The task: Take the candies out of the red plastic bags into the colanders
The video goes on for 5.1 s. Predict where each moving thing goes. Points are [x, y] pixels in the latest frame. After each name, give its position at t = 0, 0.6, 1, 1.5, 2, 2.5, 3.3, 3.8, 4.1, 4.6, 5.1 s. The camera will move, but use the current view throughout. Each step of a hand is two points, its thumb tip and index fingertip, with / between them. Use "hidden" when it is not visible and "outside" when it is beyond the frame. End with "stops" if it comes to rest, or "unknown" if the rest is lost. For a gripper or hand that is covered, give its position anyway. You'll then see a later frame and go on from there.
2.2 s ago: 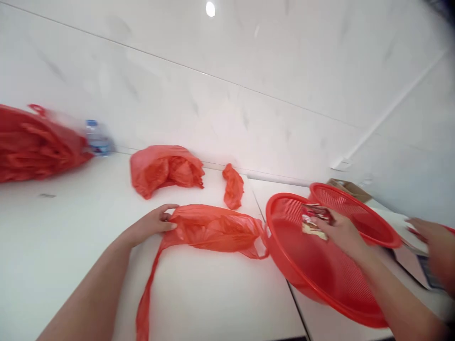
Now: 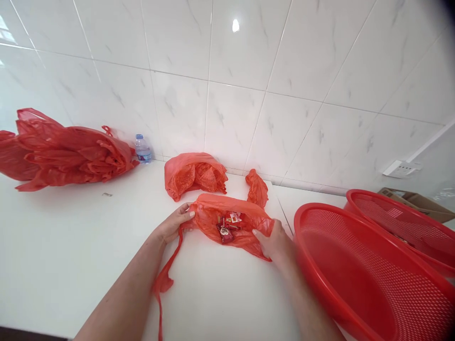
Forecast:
red plastic bag with a torn handle: [229, 224] [237, 224] [240, 223] [237, 238] [250, 231] [232, 230] [238, 242] [239, 245] [238, 250] [235, 259] [241, 255]
handful of red and white wrapped candies: [230, 225] [230, 233] [233, 233] [236, 233] [242, 234] [232, 229] hidden hidden hidden hidden hidden
left hand: [196, 214]/[199, 207] [181, 206]/[186, 194] [181, 204]/[181, 195] [217, 245]/[221, 218] [229, 232]/[231, 229] [214, 212]/[213, 215] [205, 206]/[212, 206] [212, 211]/[210, 214] [213, 215]/[207, 224] [236, 230]/[233, 229] unknown
right hand: [257, 229]/[268, 225] [295, 220]/[285, 215] [279, 217]/[278, 210] [275, 218]/[270, 210] [298, 217]/[279, 211] [246, 242]/[260, 206] [290, 217]/[286, 219] [283, 219]/[286, 219] [271, 227]/[261, 217] [229, 256]/[235, 217] [240, 229]/[237, 228]

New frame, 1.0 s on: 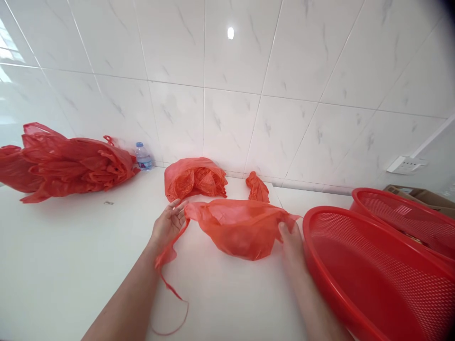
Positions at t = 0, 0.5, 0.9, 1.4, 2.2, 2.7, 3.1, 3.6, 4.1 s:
red plastic bag with a torn handle: [240, 227] [238, 243] [251, 235] [232, 235] [238, 247] [239, 250] [239, 256] [235, 265] [242, 262]
handful of red and white wrapped candies: [233, 238] [236, 238] [243, 239] [232, 234] hidden hidden hidden hidden hidden
left hand: [181, 211]/[180, 201] [217, 251]/[221, 223] [228, 237]/[231, 234] [213, 217]/[212, 220] [204, 211]/[211, 211] [211, 217]/[209, 220] [212, 220]/[207, 230] [236, 235]/[233, 234] unknown
right hand: [280, 220]/[279, 213] [276, 221]/[271, 213] [300, 219]/[280, 214] [246, 248]/[260, 209] [291, 220]/[287, 221] [284, 222]/[287, 222] [272, 231]/[261, 221] [229, 263]/[235, 221] [240, 234]/[238, 233]

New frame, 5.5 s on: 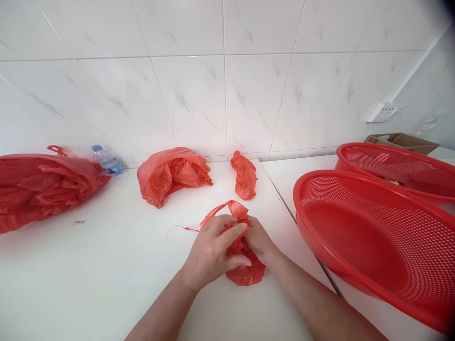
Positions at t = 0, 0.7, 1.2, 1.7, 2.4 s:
left hand: [240, 245]/[241, 228] [221, 234]/[226, 235] [222, 237]/[222, 242] [225, 245]/[229, 250] [220, 238]/[228, 240]
right hand: [232, 228]/[237, 232] [241, 227]/[237, 234] [245, 232]/[236, 216] [250, 224]/[241, 216] [251, 213]/[249, 210]

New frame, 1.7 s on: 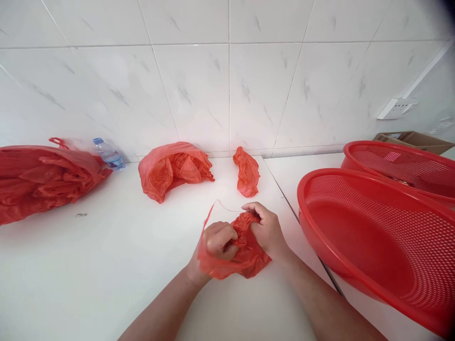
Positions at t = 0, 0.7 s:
left hand: [225, 243]/[230, 248] [221, 235]/[228, 238]
right hand: [252, 222]/[242, 213] [253, 211]/[251, 208]

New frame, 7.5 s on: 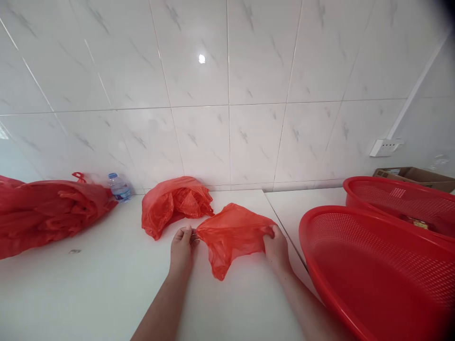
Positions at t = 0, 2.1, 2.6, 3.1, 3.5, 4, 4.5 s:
small crumpled red plastic bag: [233, 237] [238, 256] [233, 248] [238, 256] [238, 261] [239, 261] [232, 260]
left hand: [192, 226]/[193, 232] [236, 249]/[238, 241] [224, 258]/[222, 240] [229, 249]/[226, 255] [232, 253]/[233, 232] [237, 278]/[229, 235] [236, 267]/[220, 236]
right hand: [267, 236]/[263, 230] [239, 258]/[237, 258] [249, 244]/[248, 244] [250, 243]/[261, 255] [243, 258]/[252, 265] [253, 241]/[254, 246] [243, 275]/[240, 258]

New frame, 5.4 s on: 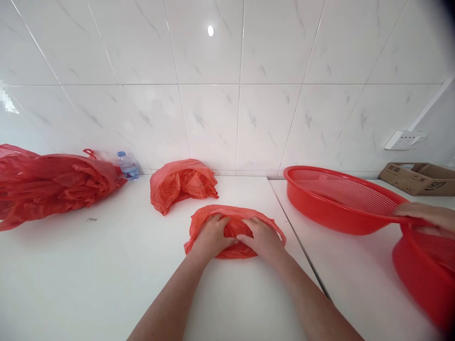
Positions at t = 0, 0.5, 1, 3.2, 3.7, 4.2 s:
small crumpled red plastic bag: [235, 231] [234, 231] [227, 220] [231, 226] stops
few red and gold wrapped candies: [427, 216] [427, 216] [427, 216] hidden hidden [331, 233]
left hand: [235, 238]/[232, 221] [224, 216]/[226, 208] [210, 210]/[202, 205] [203, 214]/[204, 211] stops
right hand: [241, 235]/[242, 221] [249, 231]/[244, 227] [253, 226]/[244, 221] unknown

